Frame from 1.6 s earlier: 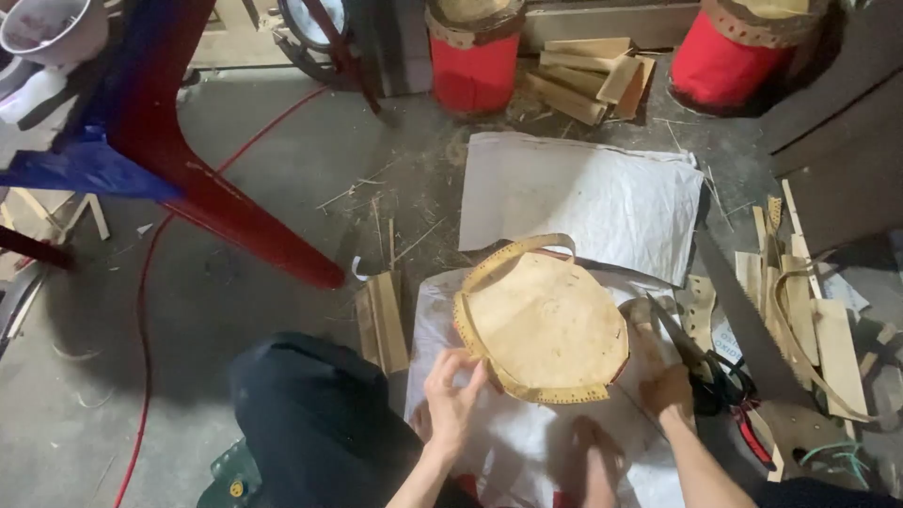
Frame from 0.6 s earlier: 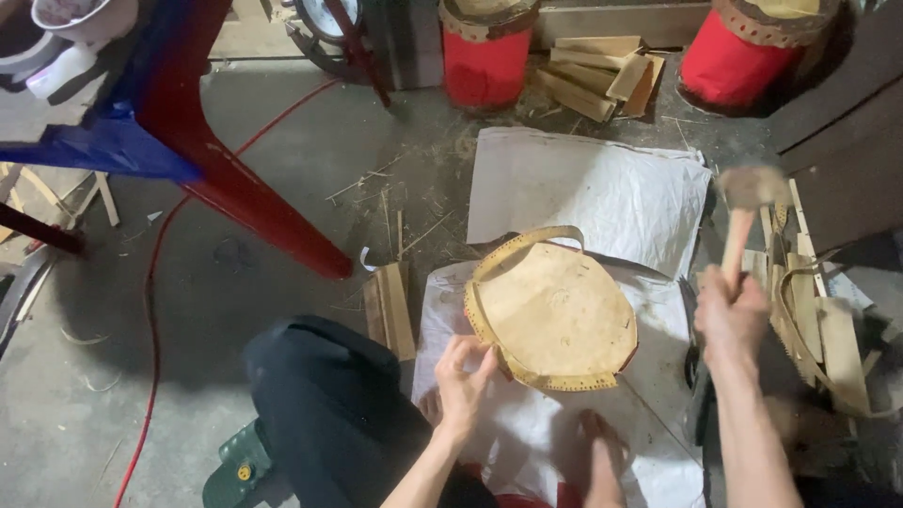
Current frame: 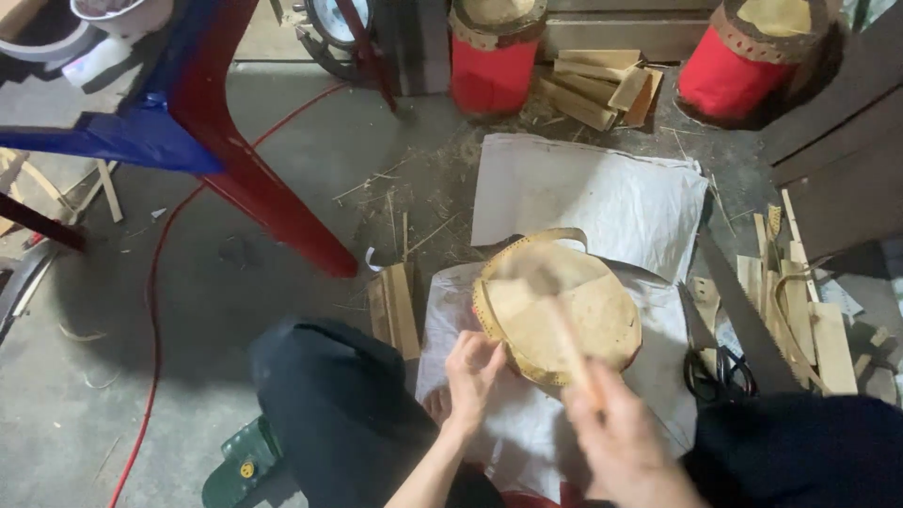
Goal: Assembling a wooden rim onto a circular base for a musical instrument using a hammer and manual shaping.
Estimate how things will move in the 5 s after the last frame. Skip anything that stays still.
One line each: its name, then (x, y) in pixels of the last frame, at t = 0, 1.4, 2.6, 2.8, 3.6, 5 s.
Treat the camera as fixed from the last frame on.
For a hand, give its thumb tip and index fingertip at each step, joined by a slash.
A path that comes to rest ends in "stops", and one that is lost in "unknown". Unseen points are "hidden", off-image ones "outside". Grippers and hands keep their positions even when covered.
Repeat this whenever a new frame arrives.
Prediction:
claw hammer with wooden handle: (571, 353) (547, 407) (547, 408) (557, 408) (559, 414) (560, 414)
left hand: (504, 344)/(499, 349) (508, 342)/(498, 347) (506, 342)/(498, 347) (504, 344)/(500, 346) (502, 343)/(501, 343) (490, 330)/(481, 330)
right hand: (571, 394)/(571, 370) (554, 441)/(559, 406) (552, 434)/(553, 399) (560, 451)/(578, 407) (566, 457)/(573, 416) (565, 454)/(567, 421)

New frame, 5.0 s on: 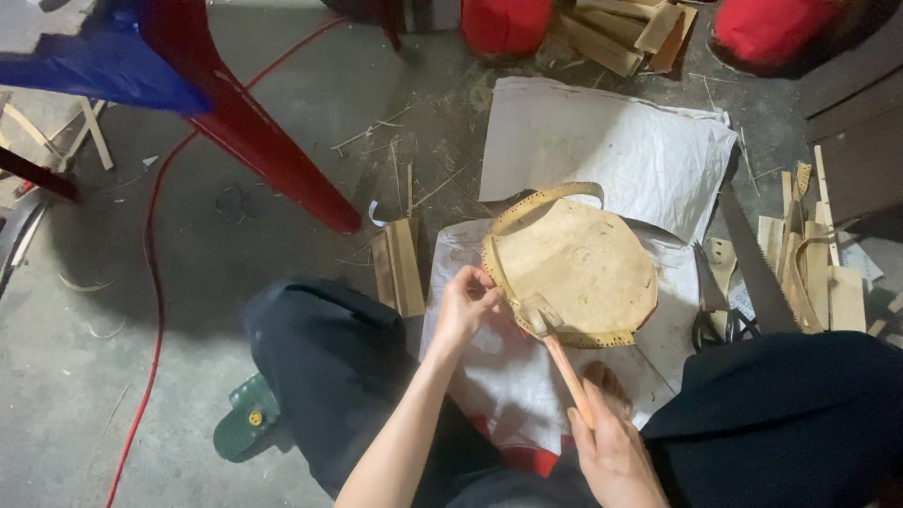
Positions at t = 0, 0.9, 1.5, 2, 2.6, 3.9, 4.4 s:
claw hammer with wooden handle: (569, 375) (559, 366) (553, 362) (558, 364) (566, 355) (579, 383) (578, 380)
left hand: (499, 289)/(489, 289) (497, 290)/(489, 291) (495, 292)/(489, 290) (499, 293)/(489, 294) (501, 289)/(489, 294) (508, 303)/(517, 299) (508, 305)/(513, 299)
right hand: (572, 414)/(574, 382) (560, 405)/(563, 344) (558, 391)/(546, 333) (562, 393)/(552, 336) (566, 388)/(575, 339) (579, 420)/(584, 370) (579, 420)/(585, 368)

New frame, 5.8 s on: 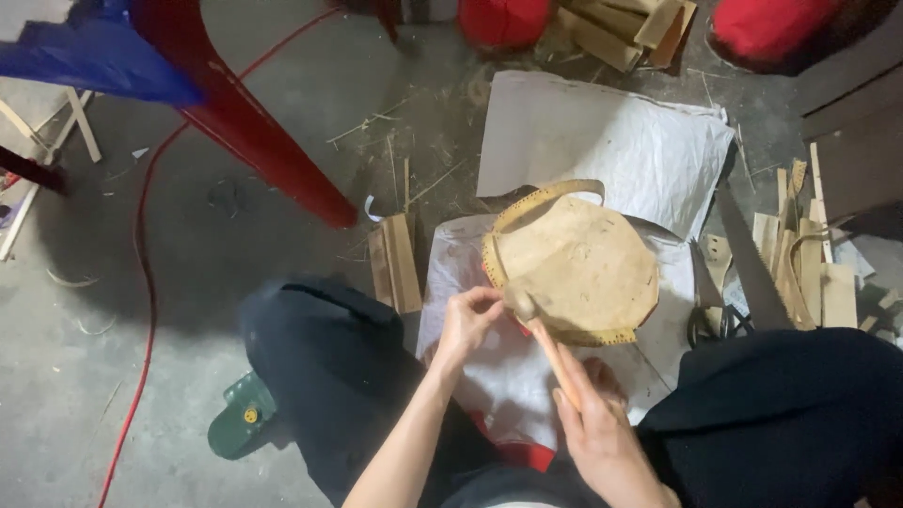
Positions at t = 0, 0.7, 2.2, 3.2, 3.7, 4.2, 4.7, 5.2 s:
claw hammer with wooden handle: (556, 363) (568, 367) (570, 375) (576, 356) (584, 354) (580, 346) (564, 354) (559, 357)
left hand: (505, 304)/(507, 298) (507, 302)/(510, 298) (502, 291)/(490, 280) stops
right hand: (557, 392)/(554, 340) (568, 404)/(577, 348) (572, 411)/(575, 360) (576, 389)/(581, 335) (581, 387)/(588, 332) (578, 372)/(581, 324) (569, 386)/(567, 339) (562, 387)/(558, 336)

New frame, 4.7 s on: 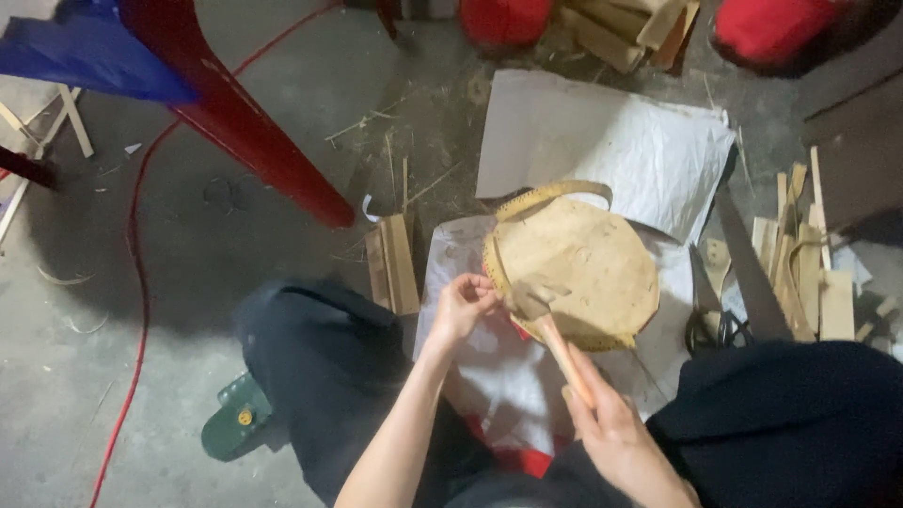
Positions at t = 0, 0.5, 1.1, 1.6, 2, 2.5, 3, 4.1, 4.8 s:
claw hammer with wooden handle: (564, 360) (559, 363) (592, 357) (608, 373) (602, 378) (599, 378) (607, 378) (762, 274) (700, 314)
perforated tan rim strip: (491, 240) (492, 237) (492, 237) (490, 242) (490, 242) (491, 242) (490, 242) (497, 211) (493, 218)
left hand: (498, 294)/(491, 289) (498, 292)/(491, 288) (499, 295)/(493, 287) (504, 308)/(507, 305) (498, 309)/(503, 309) (507, 311)/(506, 306) (508, 312)/(503, 301) (498, 192)/(498, 195) (498, 214)/(490, 215)
right hand: (568, 393)/(567, 345) (562, 394)/(558, 341) (596, 394)/(602, 344) (606, 401)/(615, 352) (601, 406)/(606, 357) (596, 404)/(608, 357) (604, 406)/(615, 357) (727, 281)/(743, 255) (704, 301)/(726, 293)

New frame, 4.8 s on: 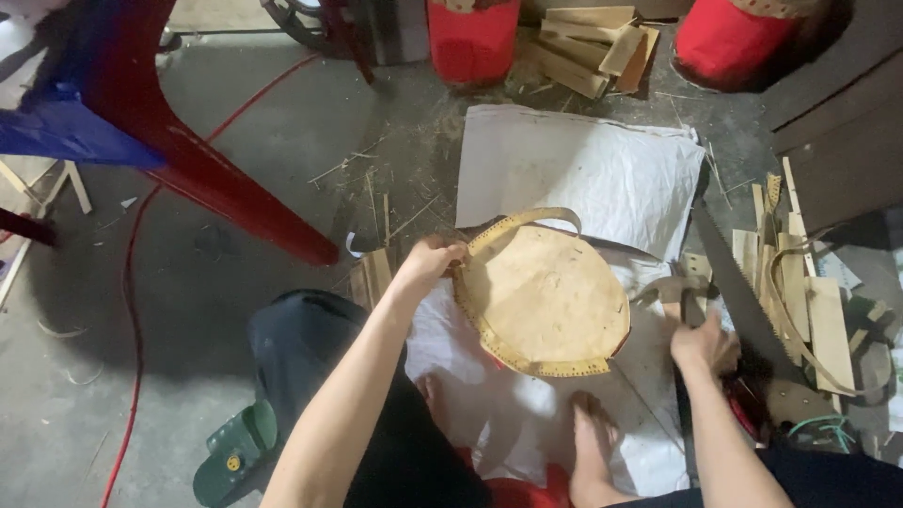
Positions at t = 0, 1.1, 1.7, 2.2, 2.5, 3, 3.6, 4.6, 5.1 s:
claw hammer with wooden handle: (680, 336) (658, 320) stops
left hand: (466, 250)/(461, 250) (457, 270)/(451, 264) (460, 271)/(454, 263) (461, 269)/(457, 260) (461, 271)/(457, 260) (465, 268)/(458, 257) (463, 265)/(459, 260) (459, 274)/(454, 257) (454, 276)/(451, 257)
right hand: (687, 321)/(709, 312) (480, 262)/(477, 248) (478, 260)/(475, 248) (477, 261)/(473, 245) (477, 261)/(471, 244) (477, 259)/(469, 248) (476, 261)/(468, 250) (479, 252)/(470, 244) (522, 217)/(507, 189)

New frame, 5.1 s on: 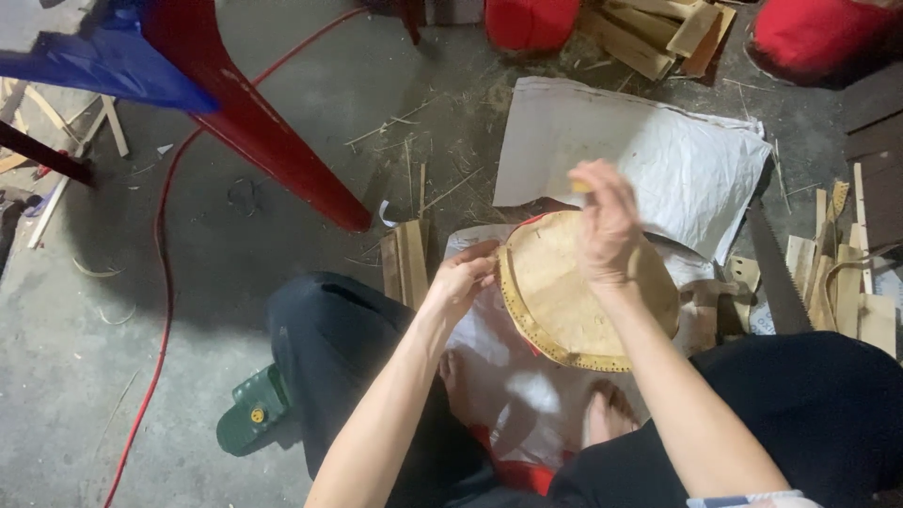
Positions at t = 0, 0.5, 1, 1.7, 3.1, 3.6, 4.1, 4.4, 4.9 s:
right hand: (588, 208)/(571, 176) (582, 199)/(579, 190) (530, 320)/(511, 279) (520, 321)/(504, 269) (521, 318)/(509, 271) (526, 317)/(522, 263) (512, 279)/(505, 263) (502, 264)/(512, 265) (510, 266)/(519, 267)

